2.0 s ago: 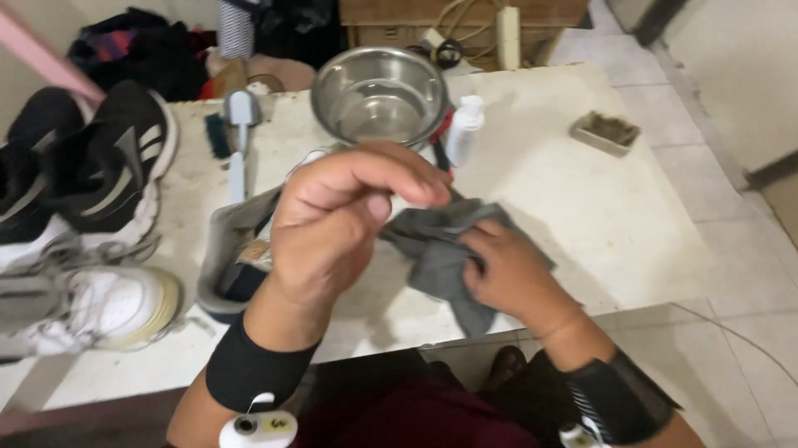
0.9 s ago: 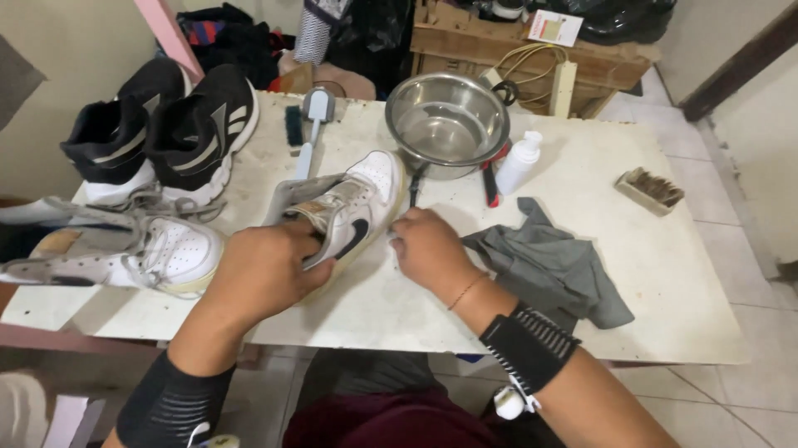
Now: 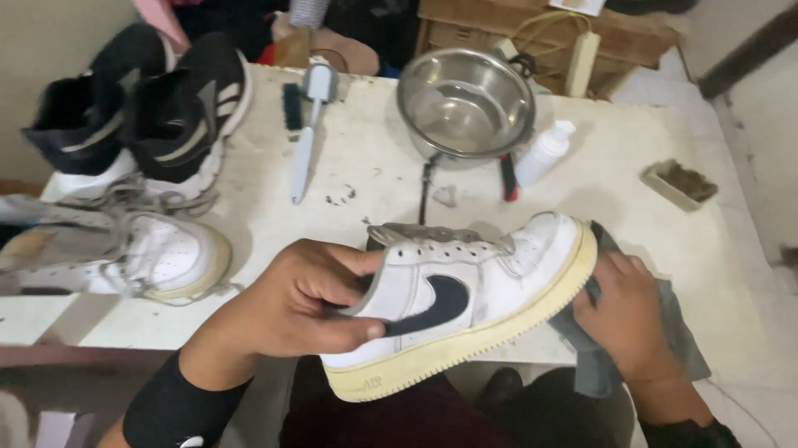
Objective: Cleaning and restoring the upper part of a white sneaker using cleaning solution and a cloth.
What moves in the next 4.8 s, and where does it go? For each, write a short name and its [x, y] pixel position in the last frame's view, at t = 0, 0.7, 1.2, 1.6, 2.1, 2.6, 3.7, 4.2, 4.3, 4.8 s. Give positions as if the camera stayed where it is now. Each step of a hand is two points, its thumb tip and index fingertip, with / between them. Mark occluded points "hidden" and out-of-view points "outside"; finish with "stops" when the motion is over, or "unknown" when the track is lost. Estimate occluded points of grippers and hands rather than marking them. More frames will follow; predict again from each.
white sneaker with black swoosh, unlaced: [459, 302] [530, 315] [523, 317] [521, 308] [516, 308] [510, 302] stops
dark gray cloth: [623, 324] [668, 330] [638, 287] [652, 308] [652, 301] [579, 233] stops
small crumpled grayish-white wipe: [445, 195] [445, 195] [445, 195] [445, 195] [445, 195] [445, 195] [569, 284] [549, 289] [550, 285] [550, 206]
left hand: [387, 325]/[341, 321] [487, 319]/[476, 312] [503, 342]/[513, 325] [512, 313]/[510, 319] [501, 308]/[509, 306] [495, 298]/[511, 304] [499, 303]/[516, 306] [497, 298]/[512, 298] stops
right hand: [573, 288]/[575, 263] [639, 272]/[653, 260] [612, 258]/[620, 266] [618, 265]/[630, 260] [626, 265]/[631, 261] [531, 212]/[523, 197] [583, 302]/[573, 289] [569, 296]/[552, 294] [570, 292]/[552, 288] [559, 206]/[555, 202]

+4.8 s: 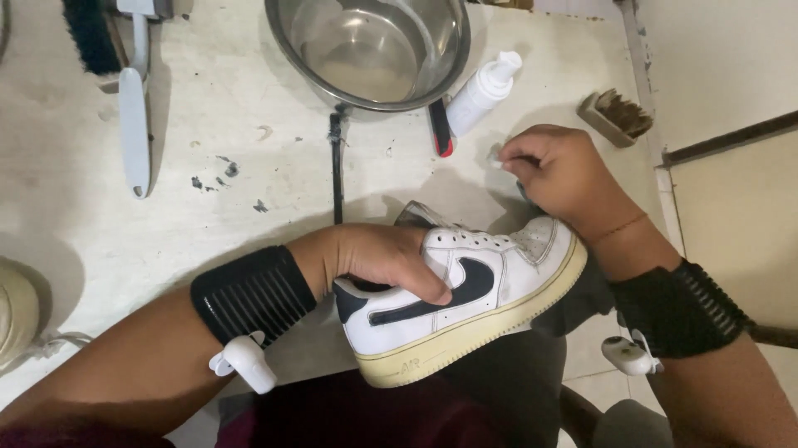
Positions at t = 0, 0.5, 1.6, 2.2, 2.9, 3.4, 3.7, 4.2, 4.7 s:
small crumpled grayish-white wipe: [496, 158] [477, 164] [477, 164] [477, 164] [477, 164] [510, 172] [561, 267] [512, 300] [509, 284]
white pump bottle: [483, 95] [490, 93] [548, 319] [634, 162] [545, 106] stops
right hand: [507, 158]/[503, 154] [492, 108]/[517, 49] [533, 334]/[532, 292] [618, 172]/[671, 94] [518, 157]/[516, 154] [511, 186]/[508, 187] [576, 277]/[563, 262] [543, 288]/[522, 295] [539, 275]/[520, 289]

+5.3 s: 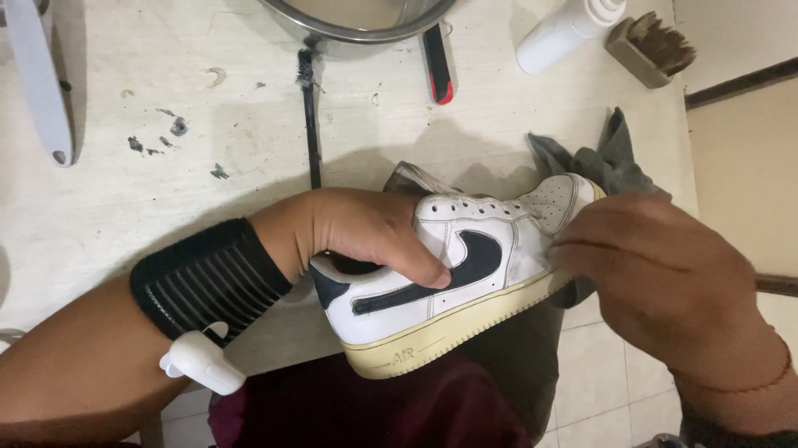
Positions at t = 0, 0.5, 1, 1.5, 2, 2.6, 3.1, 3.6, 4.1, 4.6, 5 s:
small crumpled grayish-white wipe: [547, 253] [527, 238] [518, 271] [529, 234] [520, 265] [516, 267] [511, 272] [520, 259] [528, 242] [535, 245] [585, 230]
left hand: [445, 284]/[466, 275] [443, 284]/[461, 273] [443, 284]/[462, 271] [441, 285]/[470, 266] [444, 285]/[468, 271] [443, 285]/[462, 274] [441, 283]/[460, 273] [443, 283]/[456, 276] [440, 282]/[451, 276] [439, 282]/[445, 278] [434, 280]/[443, 276]
right hand: [594, 229]/[557, 259] [564, 243]/[530, 258] [539, 260]/[528, 278] [542, 248]/[530, 265] [533, 269]/[523, 276] [537, 268]/[522, 270] [531, 261]/[525, 267] [536, 251]/[530, 254] [543, 249]/[528, 252] [553, 240]/[543, 252] [627, 217]/[586, 230]

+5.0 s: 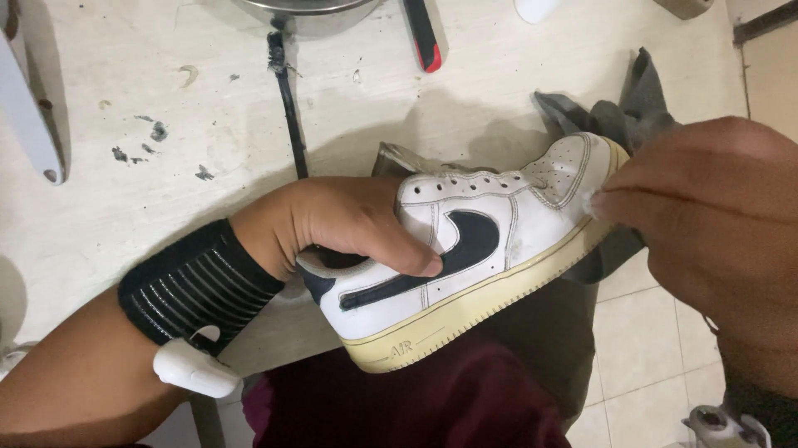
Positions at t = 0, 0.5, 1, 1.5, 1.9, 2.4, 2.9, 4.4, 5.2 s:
white sneaker with black swoosh, unlaced: [459, 253] [457, 255] [459, 252] [465, 260] [467, 258] [447, 268] [401, 293] [432, 278] [417, 262]
small crumpled grayish-white wipe: [591, 203] [567, 220] [564, 217] [528, 235] [530, 217] [500, 224] [402, 208] [529, 164] [562, 93]
left hand: [429, 270]/[443, 263] [429, 273]/[446, 259] [432, 273]/[431, 270] [441, 275]/[455, 268] [442, 280]/[469, 263] [373, 312]/[465, 269] [378, 314]/[420, 293] [380, 331]/[442, 298] [359, 289]/[395, 293]
right hand: [643, 183]/[595, 203] [599, 195]/[571, 229] [584, 196]/[562, 228] [565, 216]/[545, 226] [552, 226]/[536, 239] [576, 218]/[503, 226] [436, 241]/[405, 233] [558, 206]/[546, 217] [571, 90]/[572, 88]

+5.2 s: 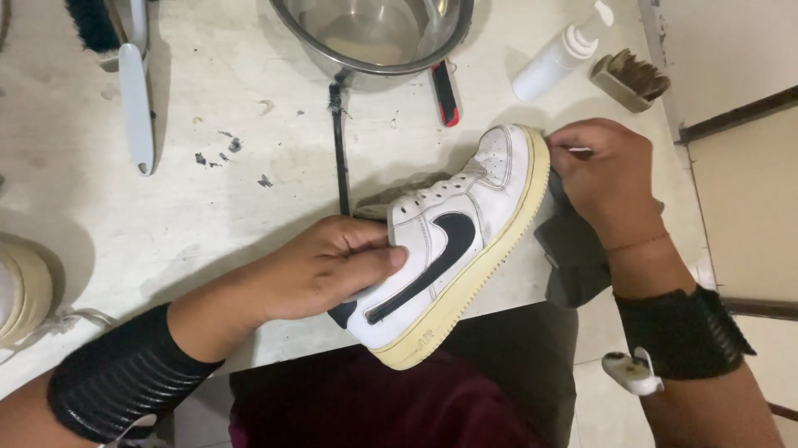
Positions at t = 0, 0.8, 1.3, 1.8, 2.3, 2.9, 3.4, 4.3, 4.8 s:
white sneaker with black swoosh, unlaced: [449, 243] [408, 251] [412, 257] [409, 256] [436, 252] [432, 222] [428, 222] [409, 220] [396, 226]
small crumpled grayish-white wipe: [551, 143] hidden hidden hidden hidden [541, 144] [536, 157] [409, 232] [386, 209]
white pump bottle: [559, 57] [518, 184] [484, 290] [468, 290] [656, 81] [579, 70] stops
left hand: [404, 258]/[427, 270] [374, 255]/[373, 298] [383, 261]/[377, 301] [381, 260]/[379, 302] [384, 335]/[408, 317] [380, 309]/[351, 296] [377, 294]/[378, 267] [380, 302]/[402, 283] [379, 304]/[381, 292]

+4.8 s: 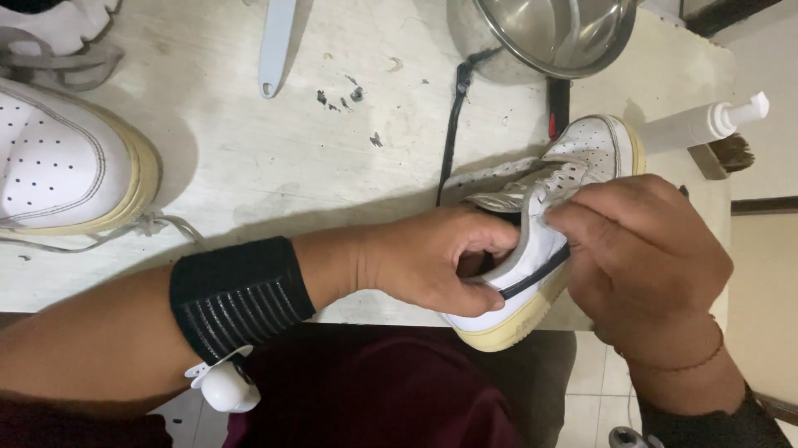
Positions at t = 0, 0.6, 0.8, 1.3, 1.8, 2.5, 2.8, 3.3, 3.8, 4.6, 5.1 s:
white sneaker with black swoosh, unlaced: [542, 230] [545, 233] [550, 230] [555, 231] [544, 237] [538, 238] [542, 239] [540, 240] [582, 229] [563, 214] [557, 225]
small crumpled grayish-white wipe: [549, 212] [539, 254] [512, 279] [516, 276] [544, 217] [542, 205] [548, 197] [550, 193] [663, 211] [547, 247] [513, 276]
left hand: [499, 301]/[505, 290] [485, 311]/[525, 286] [480, 309]/[524, 283] [483, 309]/[530, 284] [477, 311]/[507, 288] [481, 316]/[545, 209] [481, 318]/[548, 210] [479, 317]/[551, 216] [487, 329]/[559, 252] [496, 312]/[560, 226] [477, 338]/[547, 242]
right hand: [601, 211]/[549, 227] [573, 253]/[538, 267] [550, 280]/[519, 277] [558, 280]/[530, 267] [569, 192]/[539, 224] [558, 183]/[544, 212] [570, 174]/[549, 207] [551, 170]/[550, 207] [692, 193]/[677, 201] [542, 263]/[531, 258] [526, 308]/[508, 288]

